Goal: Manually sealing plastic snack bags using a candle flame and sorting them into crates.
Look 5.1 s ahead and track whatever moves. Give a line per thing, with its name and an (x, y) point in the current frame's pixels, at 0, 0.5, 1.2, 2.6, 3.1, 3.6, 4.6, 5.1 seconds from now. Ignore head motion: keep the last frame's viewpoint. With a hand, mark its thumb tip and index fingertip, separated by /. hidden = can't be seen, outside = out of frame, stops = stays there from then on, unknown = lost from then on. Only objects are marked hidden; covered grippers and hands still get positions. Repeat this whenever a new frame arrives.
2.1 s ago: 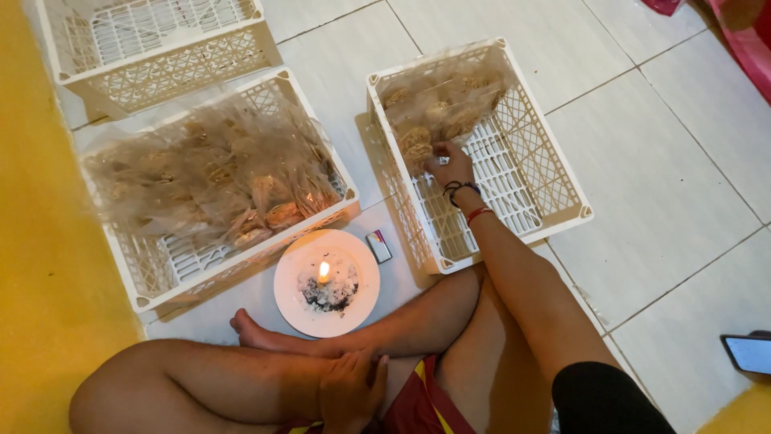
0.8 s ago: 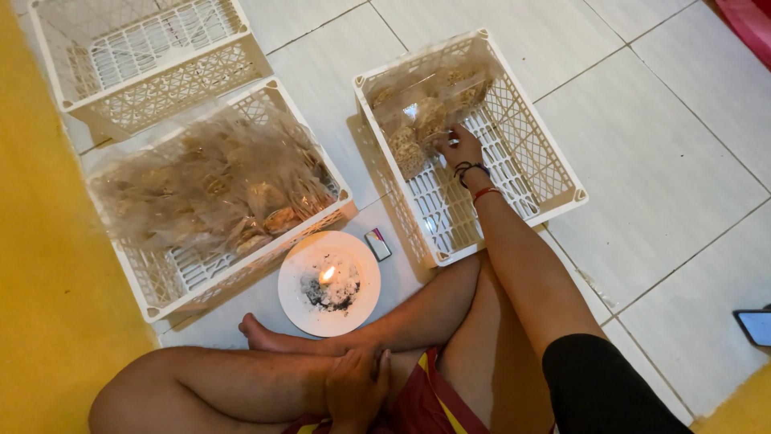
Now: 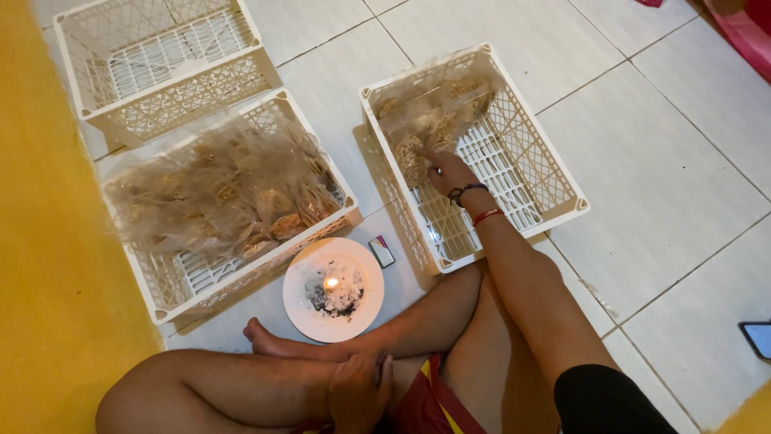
left hand: (387, 363)/(381, 358) (388, 364)/(384, 360) (435, 168)/(435, 145) (437, 167)/(428, 140) (425, 174)/(412, 130) (425, 174)/(415, 133) stops
right hand: (436, 172)/(416, 151) (449, 133)/(442, 109) (425, 144)/(417, 144) (444, 132)/(434, 103) (445, 134)/(427, 105) (448, 137)/(433, 109) (446, 132)/(460, 95) (460, 110)/(477, 68)

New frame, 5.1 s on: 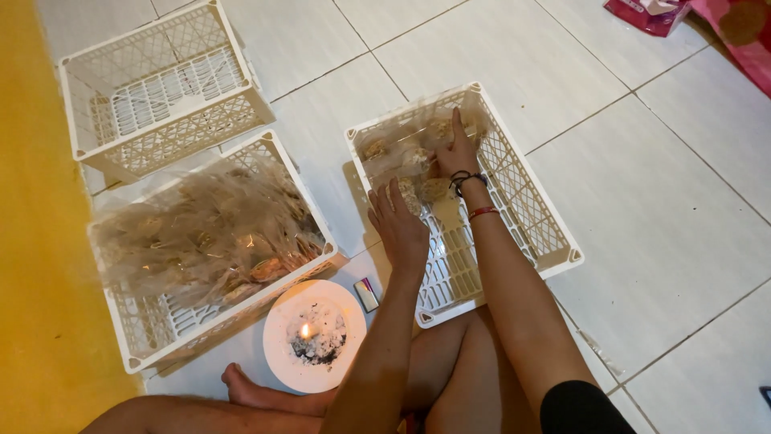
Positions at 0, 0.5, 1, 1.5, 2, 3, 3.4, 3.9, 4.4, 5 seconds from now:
white plastic crate with a few snack bags: (464, 204) (464, 204) (464, 204) (464, 204) (464, 204) (435, 204) (423, 210) (412, 195) (413, 186) (429, 204)
left hand: (407, 219)/(394, 179) (406, 220)/(394, 181) (408, 218)/(393, 181) (409, 222)/(396, 185) (412, 220)/(396, 185) (433, 268)/(422, 257) (435, 273)/(427, 264) (455, 280)/(443, 272) (441, 297)/(438, 278) outside
right hand: (442, 149)/(458, 108) (448, 146)/(483, 112) (415, 159)/(404, 124) (414, 142)/(395, 111) (417, 136)/(404, 111) (503, 253)/(540, 220) (494, 250)/(534, 215) (488, 251)/(529, 211) (440, 280)/(419, 261) (407, 322)/(399, 299)

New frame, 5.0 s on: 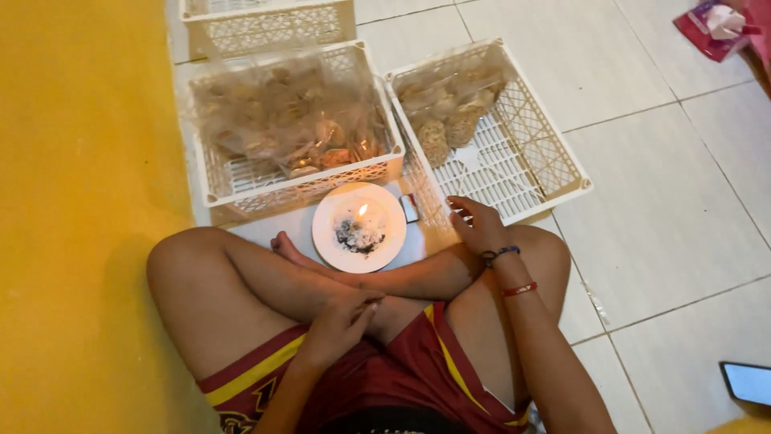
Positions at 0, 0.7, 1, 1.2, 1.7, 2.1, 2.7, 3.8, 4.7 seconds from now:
clear bag of round crackers: hidden (254, 139) (254, 139) (254, 139) (254, 139) (254, 139) (214, 124) (183, 89) (347, 336)
left hand: (370, 311)/(378, 295) (244, 192)/(245, 175) (253, 204)/(250, 189) (251, 203)/(249, 187) (247, 202)/(251, 186) (226, 172)/(222, 155) (191, 123)/(189, 123) (137, 44)/(139, 47) (317, 318)/(307, 291)
right hand: (456, 219)/(452, 200) (444, 222)/(449, 200) (439, 224)/(447, 201) (437, 223)/(446, 201) (436, 223)/(442, 199) (436, 223)/(441, 199) (433, 224)/(441, 201) (447, 213)/(452, 192) (362, 320)/(346, 312)

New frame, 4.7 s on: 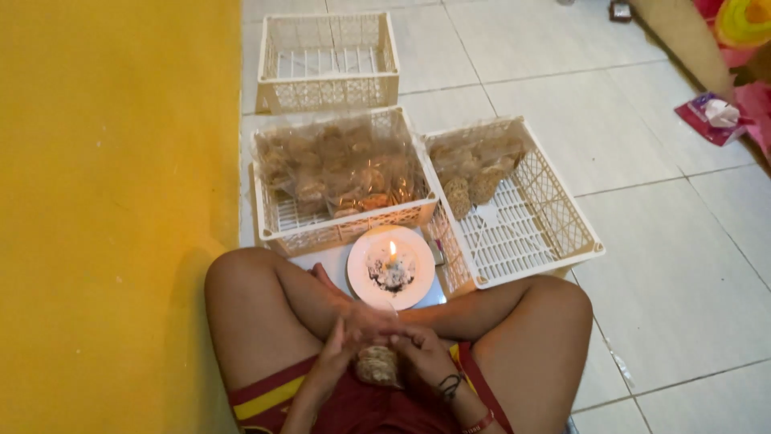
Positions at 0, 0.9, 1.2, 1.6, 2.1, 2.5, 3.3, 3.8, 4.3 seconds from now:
clear bag of round crackers: (378, 359) (402, 353) (403, 345) (399, 347) (398, 344) (396, 347) (397, 339) stops
left hand: (356, 334)/(342, 314) (395, 340)/(402, 332) (398, 326)/(399, 319) (392, 315)/(398, 308) (380, 308)/(387, 305) (381, 308)/(387, 298) (379, 293)/(389, 283) (373, 298)/(385, 298) (380, 297)/(391, 287)
right hand: (395, 342)/(381, 333) (414, 316)/(408, 310) (418, 302)/(415, 299) (419, 302)/(419, 297) (409, 304)/(412, 299) (412, 307)/(408, 295) (419, 296)/(405, 282) (427, 295)/(412, 294) (425, 299)/(411, 291)

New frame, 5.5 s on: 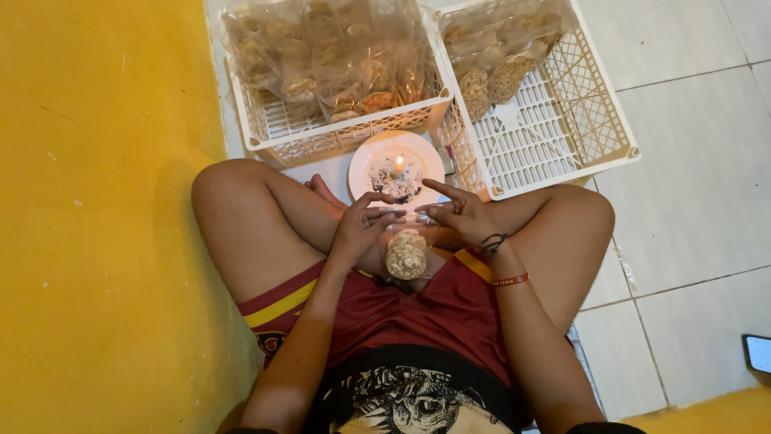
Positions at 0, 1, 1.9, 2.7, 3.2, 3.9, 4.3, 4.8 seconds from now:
left hand: (392, 217)/(393, 198) (393, 211)/(401, 203) (385, 209)/(399, 200) (386, 207)/(401, 196) (379, 207)/(394, 200) (393, 211)/(399, 203) (397, 211)/(401, 207) (398, 213)/(400, 212)
right hand: (430, 213)/(426, 181) (434, 215)/(425, 202) (436, 215)/(426, 208) (430, 215)/(423, 200) (430, 214)/(421, 201) (428, 213)/(423, 191) (426, 216)/(422, 199) (422, 218)/(423, 209)

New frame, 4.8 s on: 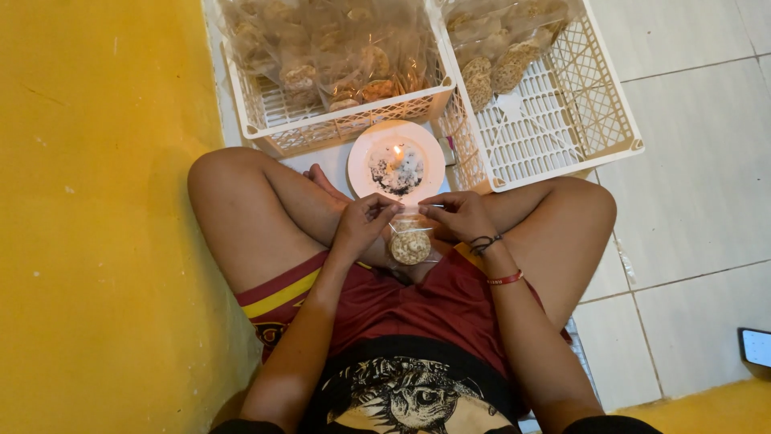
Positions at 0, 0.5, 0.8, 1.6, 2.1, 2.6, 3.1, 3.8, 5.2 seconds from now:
left hand: (399, 208)/(402, 207) (402, 210)/(406, 208) (394, 200)/(404, 208) (401, 211)/(405, 205) (402, 210)/(406, 206) (394, 208)/(403, 203) (387, 206)/(399, 197) (394, 205)/(398, 204) (384, 216)/(401, 206)
right hand: (424, 213)/(424, 204) (428, 207)/(426, 193) (425, 215)/(423, 198) (428, 210)/(426, 198) (435, 208)/(428, 194) stops

